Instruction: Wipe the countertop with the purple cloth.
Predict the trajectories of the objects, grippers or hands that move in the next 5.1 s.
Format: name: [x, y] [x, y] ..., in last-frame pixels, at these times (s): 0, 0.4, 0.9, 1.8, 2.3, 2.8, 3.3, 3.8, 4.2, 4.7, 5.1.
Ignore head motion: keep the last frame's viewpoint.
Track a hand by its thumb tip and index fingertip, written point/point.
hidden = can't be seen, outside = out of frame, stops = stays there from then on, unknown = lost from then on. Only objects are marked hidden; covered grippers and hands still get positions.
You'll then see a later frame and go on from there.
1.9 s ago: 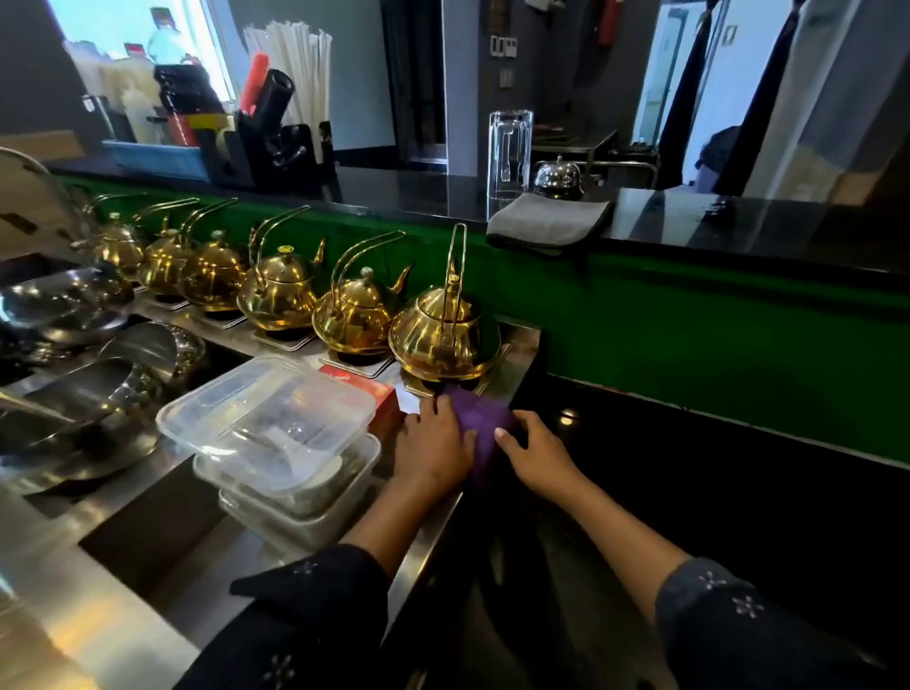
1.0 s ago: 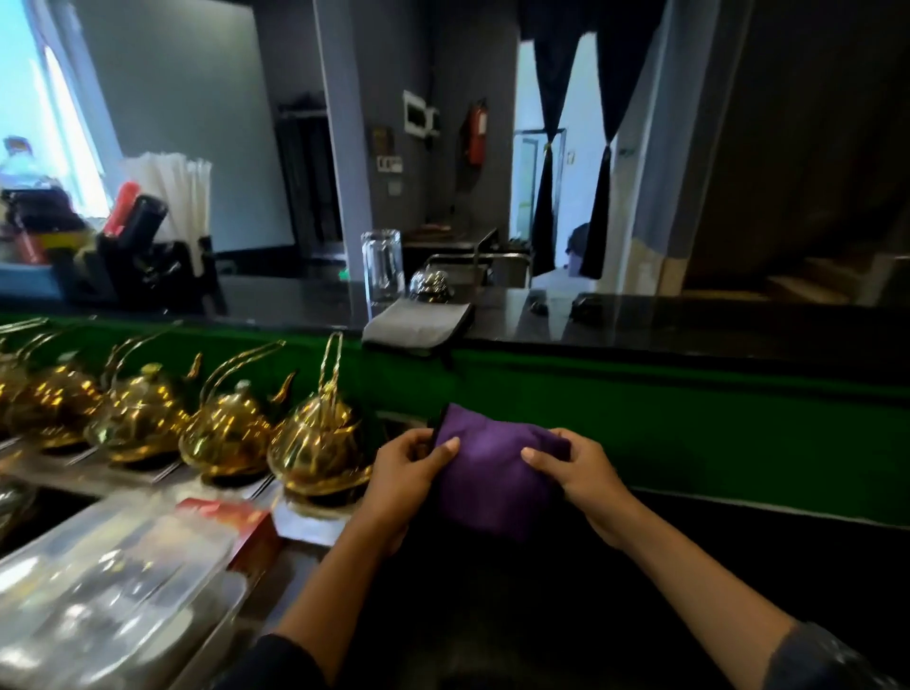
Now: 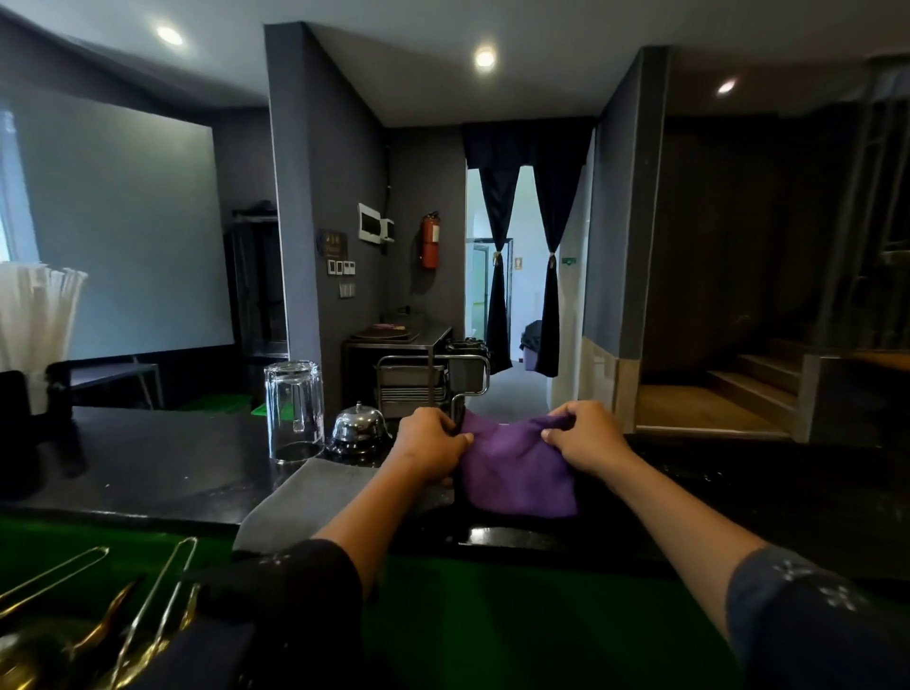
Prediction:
purple cloth: [515, 464] [499, 464] [460, 436] [509, 437] [484, 488] [458, 442] [445, 467] [447, 485] [463, 438] [458, 473] [556, 495]
left hand: [470, 433]/[456, 432] [416, 453]/[402, 450] [407, 458]/[400, 447] [404, 456]/[396, 445] [396, 474]/[381, 455] [375, 470]/[376, 449] [368, 465]/[369, 444] [375, 476]/[371, 453] stops
right hand: [542, 432]/[546, 418] [458, 467]/[470, 444] [420, 441]/[434, 423] [468, 443]/[483, 422] [436, 498]/[442, 468] [412, 444]/[426, 424] [397, 475]/[400, 453] [393, 490]/[401, 465] [424, 440]/[434, 425] [409, 474]/[416, 452] [506, 497]/[506, 470]

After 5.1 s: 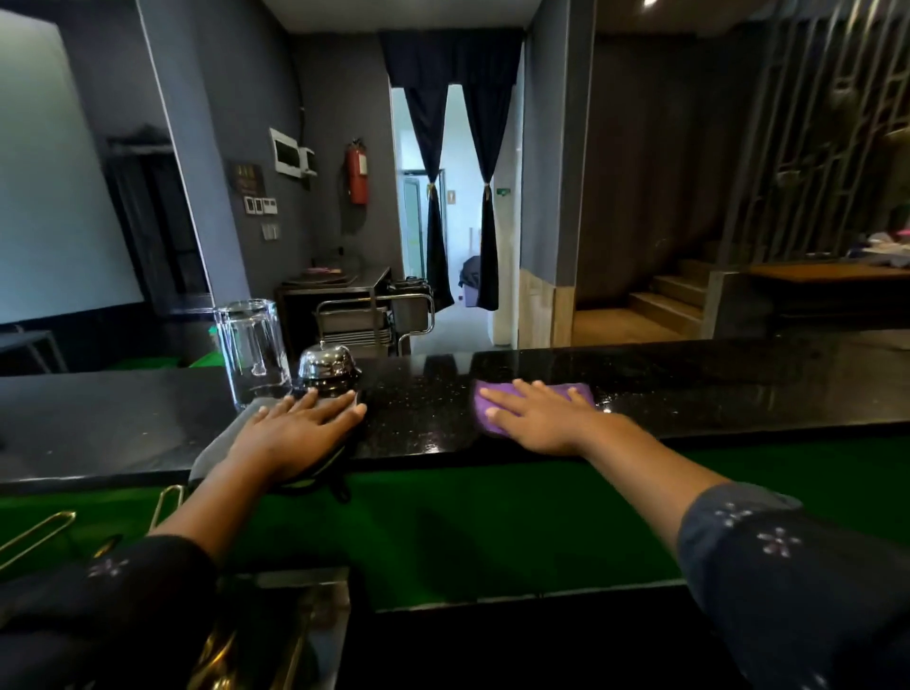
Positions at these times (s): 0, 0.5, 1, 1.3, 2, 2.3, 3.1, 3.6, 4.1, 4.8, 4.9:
purple cloth: [532, 401] [506, 405] [653, 396] [540, 416] [555, 405] [615, 391] [488, 390] [508, 352] [474, 364] [504, 373] [508, 393]
left hand: [358, 409]/[352, 386] [460, 383]/[441, 353] [480, 413]/[453, 388] [475, 416]/[452, 390] [475, 416]/[455, 390] [476, 415]/[458, 390] [419, 395]/[399, 377] [426, 392]/[409, 373] [435, 388]/[415, 371] [434, 387]/[417, 374] [434, 390]/[422, 377]
right hand: [488, 408]/[483, 386] [452, 418]/[452, 393] [603, 396]/[600, 376] [496, 424]/[488, 398] [508, 413]/[502, 388] [576, 394]/[570, 374] [450, 393]/[448, 373] [473, 354]/[477, 342] [434, 370]/[438, 353] [463, 380]/[463, 363] [471, 405]/[462, 384]

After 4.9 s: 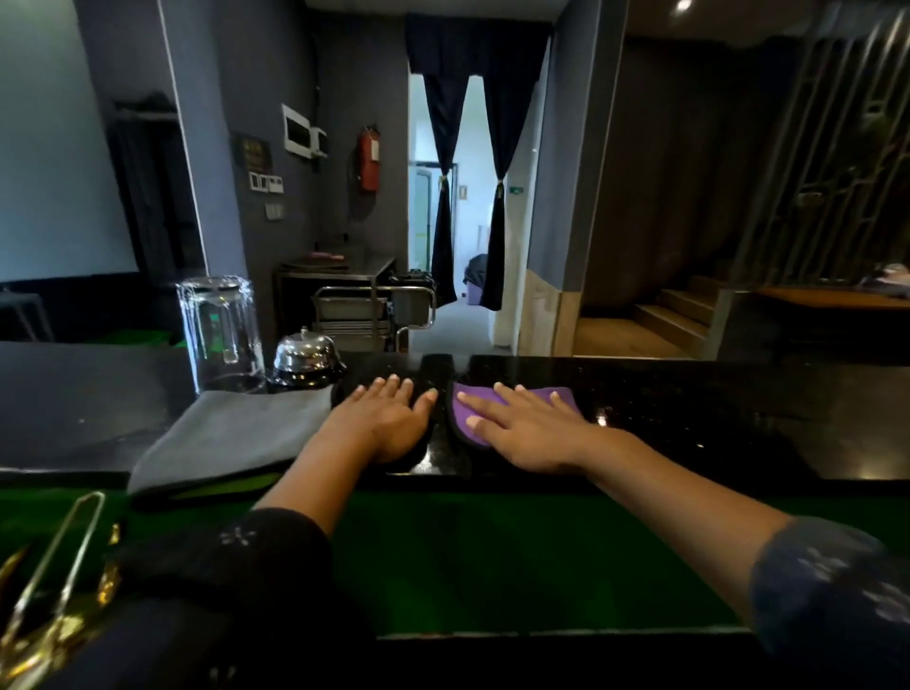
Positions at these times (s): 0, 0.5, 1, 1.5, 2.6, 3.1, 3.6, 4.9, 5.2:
purple cloth: [512, 408] [499, 388] [619, 407] [737, 437] [751, 400] [678, 419] [596, 366] [662, 387] [697, 411]
left hand: [428, 397]/[416, 380] [432, 399]/[419, 381] [452, 405]/[426, 358] [629, 418]/[582, 387] [631, 431]/[594, 397] [610, 391]/[559, 377] [617, 396]/[539, 374] [613, 393]/[549, 381] [610, 388]/[550, 380]
right hand: [468, 419]/[460, 393] [452, 388]/[459, 368] [573, 410]/[570, 389] [684, 435]/[666, 408] [700, 394]/[695, 375] [635, 420]/[619, 392] [560, 366]/[564, 347] [618, 380]/[619, 362] [657, 410]/[640, 385]

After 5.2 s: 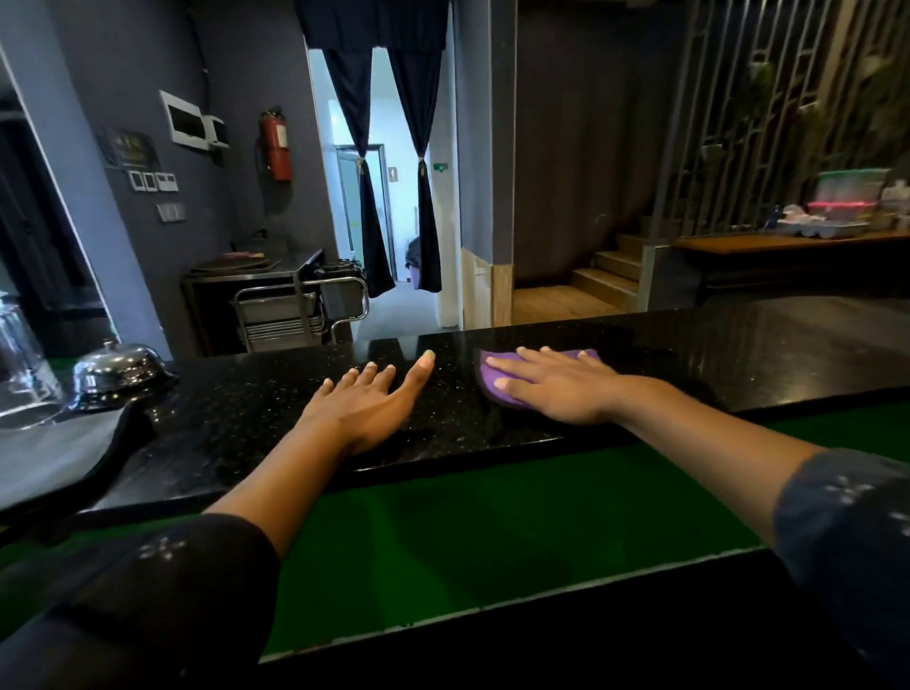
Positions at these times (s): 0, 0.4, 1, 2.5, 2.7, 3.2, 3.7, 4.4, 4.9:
purple cloth: [539, 373] [518, 377] [672, 374] [358, 430] [450, 388] [387, 423] [396, 363] [527, 413] [599, 358]
left hand: [429, 363]/[395, 361] [429, 365]/[390, 365] [428, 374]/[395, 366] [260, 412]/[261, 387] [274, 407]/[263, 389] [266, 401]/[262, 386] [265, 393]/[260, 379] [329, 391]/[288, 382] [541, 363]/[495, 352]
right hand: [496, 378]/[489, 353] [464, 381]/[472, 354] [612, 368]/[621, 350] [305, 448]/[297, 409] [405, 397]/[403, 370] [330, 433]/[327, 398] [343, 370]/[357, 347] [474, 420]/[467, 385] [554, 360]/[554, 338]

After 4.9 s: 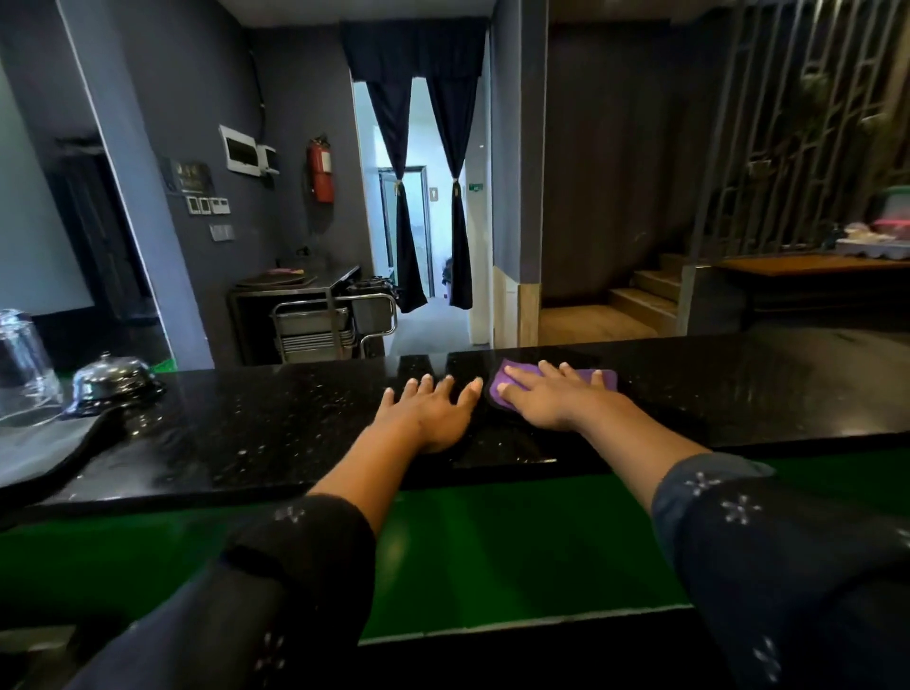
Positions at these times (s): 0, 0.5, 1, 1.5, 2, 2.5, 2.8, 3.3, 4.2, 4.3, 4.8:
purple cloth: [552, 384] [540, 345] [569, 359] [613, 382] [608, 390] [617, 392] [595, 363] [641, 398] [686, 343] [676, 351] [722, 400]
left hand: [480, 387]/[449, 374] [483, 385]/[460, 369] [475, 379]/[453, 368] [480, 382]/[461, 373] [475, 378]/[457, 370] [482, 381]/[459, 371] [486, 388]/[459, 371] [566, 366]/[529, 376] [584, 373]/[554, 359] [580, 372]/[550, 358] [585, 375]/[556, 363]
right hand: [502, 384]/[512, 362] [499, 345]/[508, 337] [526, 359]/[532, 343] [567, 383]/[567, 364] [557, 390]/[560, 369] [568, 389]/[571, 369] [551, 360]/[562, 344] [597, 402]/[587, 377] [646, 342]/[649, 328] [636, 349]/[636, 335] [680, 398]/[661, 374]

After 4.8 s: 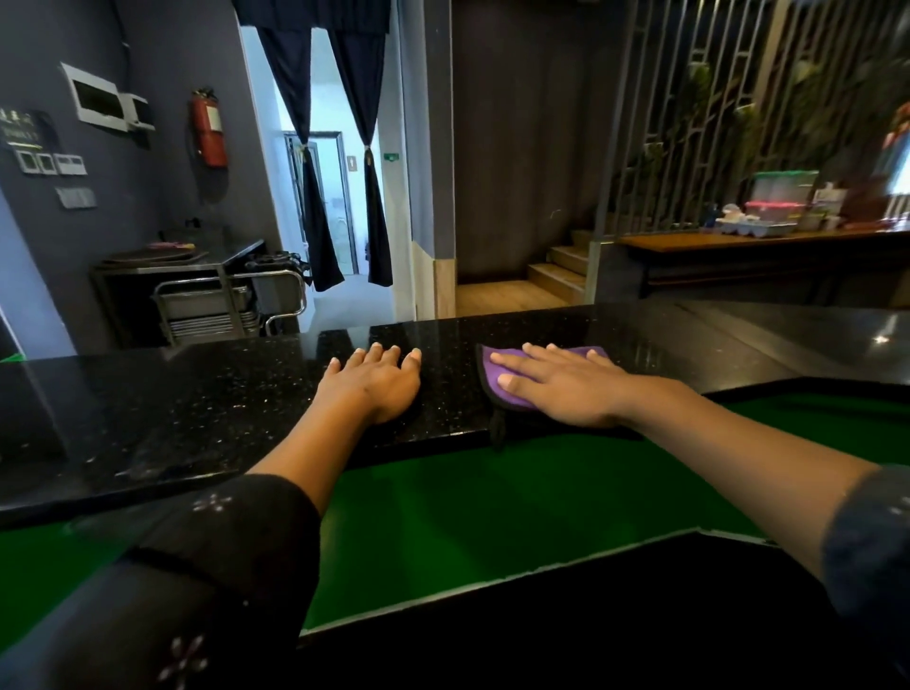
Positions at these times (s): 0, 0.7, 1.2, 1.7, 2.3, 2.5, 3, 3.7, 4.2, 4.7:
purple cloth: [543, 374] [563, 383] [554, 335] [584, 356] [519, 324] [516, 323] [598, 316] [644, 322] [655, 323] [640, 305]
left hand: [415, 354]/[396, 342] [418, 355]/[397, 341] [421, 354]/[399, 341] [498, 354]/[464, 336] [496, 353]/[462, 334] [502, 355]/[468, 335] [497, 352]/[464, 330] [500, 346]/[464, 334] [622, 344]/[582, 329] [615, 336]/[577, 320]
right hand: [500, 375]/[493, 350] [515, 383]/[513, 357] [510, 334]/[517, 317] [547, 361]/[532, 339] [485, 329]/[483, 310] [483, 326]/[480, 311] [564, 315]/[561, 302] [606, 322]/[602, 308] [620, 321]/[612, 306] [608, 304]/[606, 294]

